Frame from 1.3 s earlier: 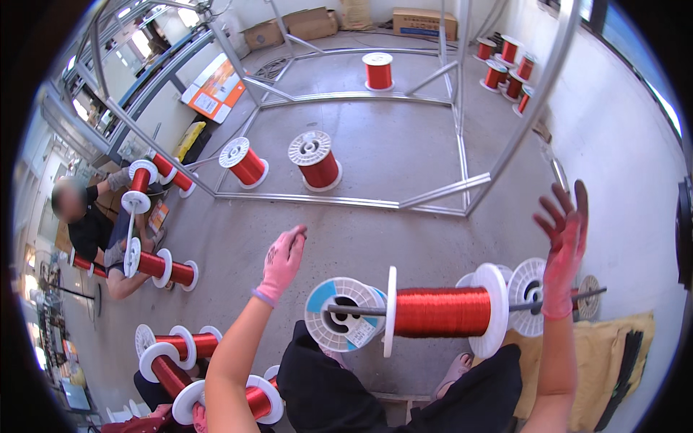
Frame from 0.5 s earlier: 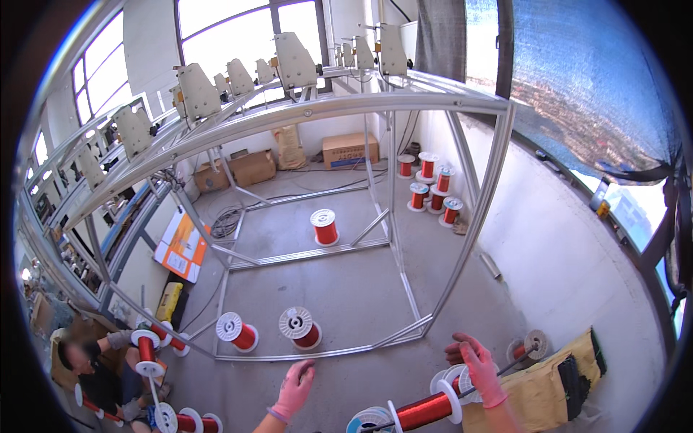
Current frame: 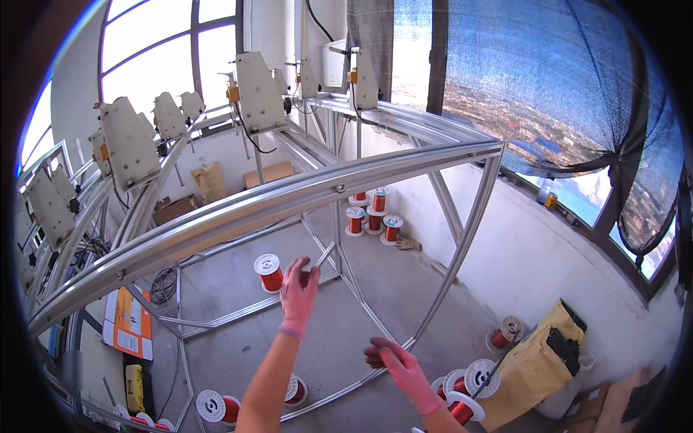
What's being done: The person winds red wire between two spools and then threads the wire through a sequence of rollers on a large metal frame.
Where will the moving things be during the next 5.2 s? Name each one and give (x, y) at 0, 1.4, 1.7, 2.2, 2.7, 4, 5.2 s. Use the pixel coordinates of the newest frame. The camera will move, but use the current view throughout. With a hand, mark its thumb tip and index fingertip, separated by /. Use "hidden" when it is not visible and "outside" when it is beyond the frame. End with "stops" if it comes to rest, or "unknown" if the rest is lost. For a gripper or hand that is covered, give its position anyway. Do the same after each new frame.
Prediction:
left hand: (318, 272)/(309, 263) (320, 188)/(327, 197) (315, 195)/(321, 204) (305, 206)/(309, 215) (298, 207)/(299, 213) (299, 202)/(302, 209) (304, 199)/(304, 206)
right hand: (387, 352)/(377, 343) (328, 208)/(338, 202) (324, 200)/(324, 197) (315, 213)/(312, 209) (322, 234)/(331, 223) (329, 227)/(329, 219) (314, 235)/(323, 228)

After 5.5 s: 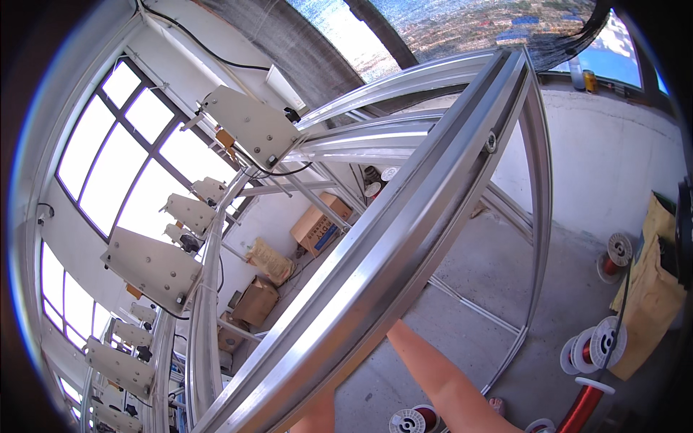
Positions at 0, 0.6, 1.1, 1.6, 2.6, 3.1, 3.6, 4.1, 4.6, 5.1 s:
left hand: (348, 289)/(352, 284) (335, 272)/(347, 274) (304, 278)/(310, 280) (309, 274)/(316, 275) (317, 294)/(315, 292) (325, 294)/(327, 292) (292, 279)/(296, 276) (253, 235)/(254, 227) (237, 222)/(230, 218) (236, 226)/(231, 224)
right hand: (352, 294)/(355, 292) (370, 290)/(372, 288) (372, 299)/(378, 294) (375, 296)/(373, 298) (442, 335)/(442, 327) (438, 371)/(436, 365) (361, 371)/(359, 359) (472, 414)/(440, 393) (299, 72)/(300, 72) (219, 165)/(194, 162)

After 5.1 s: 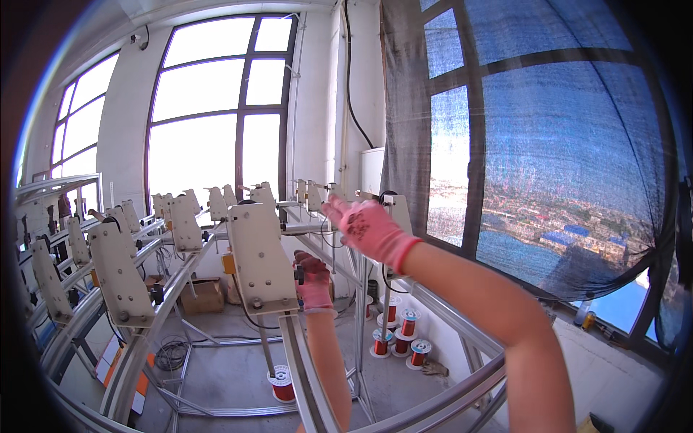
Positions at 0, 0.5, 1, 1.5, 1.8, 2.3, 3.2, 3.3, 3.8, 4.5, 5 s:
left hand: (294, 264)/(291, 259) (284, 270)/(292, 263) (307, 268)/(319, 258) (333, 204)/(338, 204) (319, 203)/(329, 200) (319, 193)/(332, 189) (330, 188)/(343, 187) (332, 189)/(346, 187) (342, 185)/(355, 186) (361, 242)/(368, 236) (360, 272)/(365, 263)
right hand: (346, 231)/(330, 208) (345, 227)/(337, 218) (315, 208)/(313, 202) (300, 210)/(296, 205) (308, 184)/(307, 181) (360, 178)/(364, 178) (370, 199)/(373, 193) (369, 201)/(373, 193) (374, 188)/(375, 182) (422, 197)/(422, 193) (416, 210)/(420, 204)

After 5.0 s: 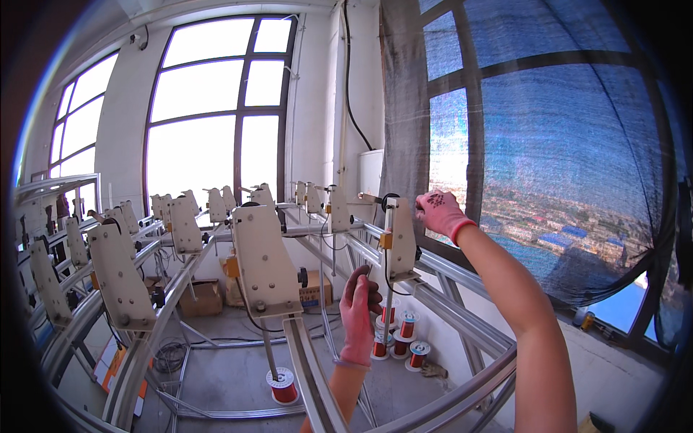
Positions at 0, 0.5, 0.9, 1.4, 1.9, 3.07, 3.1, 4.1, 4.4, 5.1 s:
left hand: (361, 277)/(366, 268) (361, 295)/(366, 285) (355, 307)/(360, 296) (346, 329)/(355, 318) (357, 422)/(365, 412) unknown
right hand: (417, 214)/(421, 208) (420, 181)/(419, 178) (423, 206)/(423, 204) (456, 178)/(460, 178) (599, 431)/(600, 410) unknown

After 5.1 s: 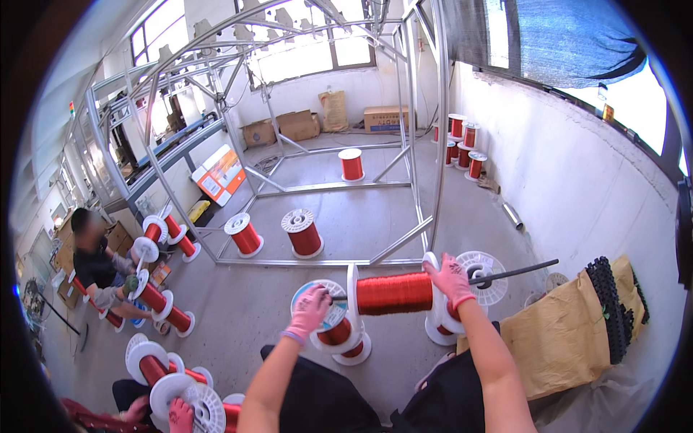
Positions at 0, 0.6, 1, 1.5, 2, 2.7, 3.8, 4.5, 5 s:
white spool of red wire on a metal rod: (394, 293) (397, 292) (398, 291) (398, 292) (400, 295) (400, 293) (391, 264) (398, 291) (402, 292)
left hand: (327, 299)/(325, 294) (351, 292)/(350, 290) (352, 291)/(351, 291) (355, 292)/(354, 294) (356, 294)/(354, 296) (354, 294)/(353, 296) (351, 296)/(350, 295) (353, 290)/(352, 291) (358, 288)/(355, 292)
right hand: (427, 263)/(444, 258) (444, 321)/(449, 316) (436, 284)/(444, 278) (438, 291)/(447, 281) (433, 264)/(443, 258) (441, 306)/(447, 295) (332, 321)/(322, 300) (439, 296)/(447, 283) (440, 287)/(451, 276)

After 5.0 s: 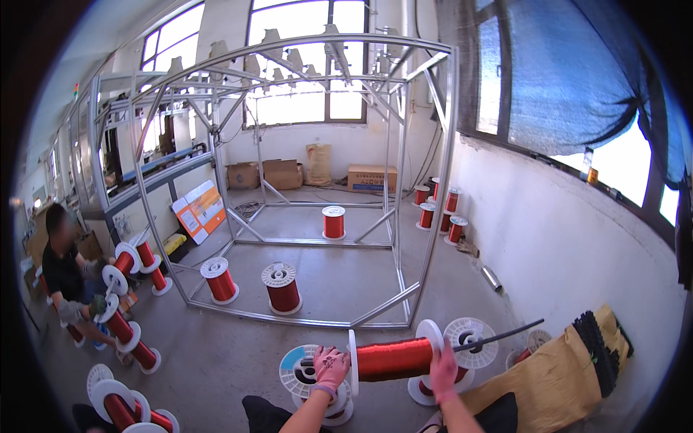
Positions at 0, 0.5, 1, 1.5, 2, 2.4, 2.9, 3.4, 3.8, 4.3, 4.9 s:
right hand: (432, 354)/(443, 343) (435, 363)/(441, 353) (434, 372)/(443, 360) (437, 382)/(446, 370) (437, 385)/(444, 375) (437, 363)/(447, 350) (436, 370)/(445, 358) (438, 369)/(449, 356) (448, 344)/(455, 333) (446, 346)/(453, 333) (438, 373)/(448, 360)

